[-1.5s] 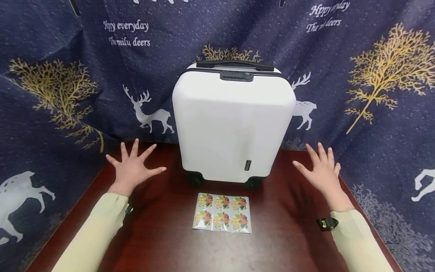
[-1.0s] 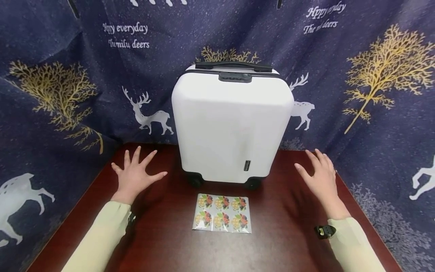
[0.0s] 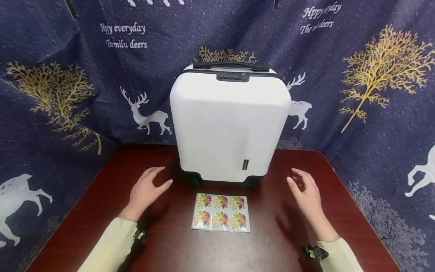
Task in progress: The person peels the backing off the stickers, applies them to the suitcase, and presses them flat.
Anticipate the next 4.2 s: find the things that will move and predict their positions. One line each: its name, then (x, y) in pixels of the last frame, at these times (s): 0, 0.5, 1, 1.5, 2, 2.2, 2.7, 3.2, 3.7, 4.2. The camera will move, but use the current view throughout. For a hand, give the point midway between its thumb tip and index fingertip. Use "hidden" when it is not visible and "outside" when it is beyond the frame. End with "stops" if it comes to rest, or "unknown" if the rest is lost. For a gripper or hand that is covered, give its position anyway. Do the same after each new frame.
left hand: (165, 175) (173, 185) (181, 191) (186, 192) (187, 191) (188, 191) (189, 191) (190, 190) (191, 192) (198, 194)
right hand: (290, 175) (270, 186) (251, 190) (237, 195) (223, 198) (220, 199) (214, 197) (211, 197) stops

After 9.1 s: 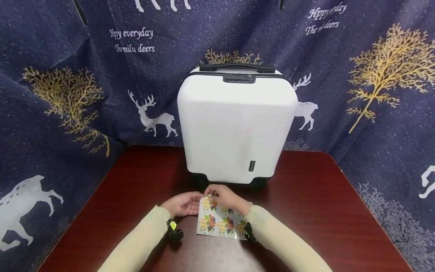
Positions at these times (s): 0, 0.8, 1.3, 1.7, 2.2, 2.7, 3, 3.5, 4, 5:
floral sticker: (210, 204) (211, 206) (211, 206) (212, 206) (213, 207) (214, 208) (215, 208) (216, 209) (218, 210) (216, 197)
right hand: (206, 199) (208, 200) (209, 201) (211, 202) (212, 203) (214, 204) (214, 206) (216, 206) (219, 205) (220, 196)

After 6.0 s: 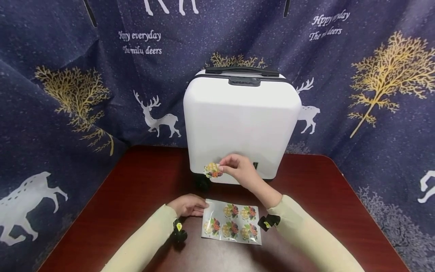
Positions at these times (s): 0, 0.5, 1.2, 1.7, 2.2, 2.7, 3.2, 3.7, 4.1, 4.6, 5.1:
floral sticker: (213, 171) (212, 157) (211, 143) (210, 136) (210, 131) (210, 127) (210, 125) stops
right hand: (218, 168) (218, 154) (217, 140) (217, 134) (216, 128) (215, 125) (214, 123) (214, 121) stops

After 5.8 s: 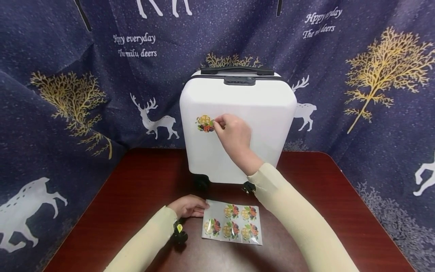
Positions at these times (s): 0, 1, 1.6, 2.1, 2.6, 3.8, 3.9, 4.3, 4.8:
right hand: (214, 121) (219, 134) (221, 161) (224, 185) (229, 202) (229, 203) stops

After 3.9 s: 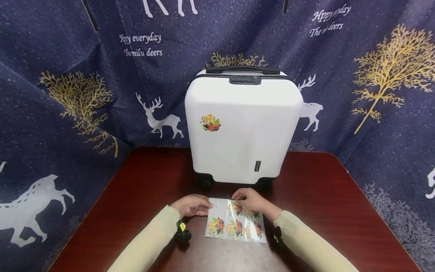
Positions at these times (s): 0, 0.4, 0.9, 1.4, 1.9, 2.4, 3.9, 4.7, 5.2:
left hand: (212, 206) (213, 206) (218, 202) (223, 206) (227, 206) stops

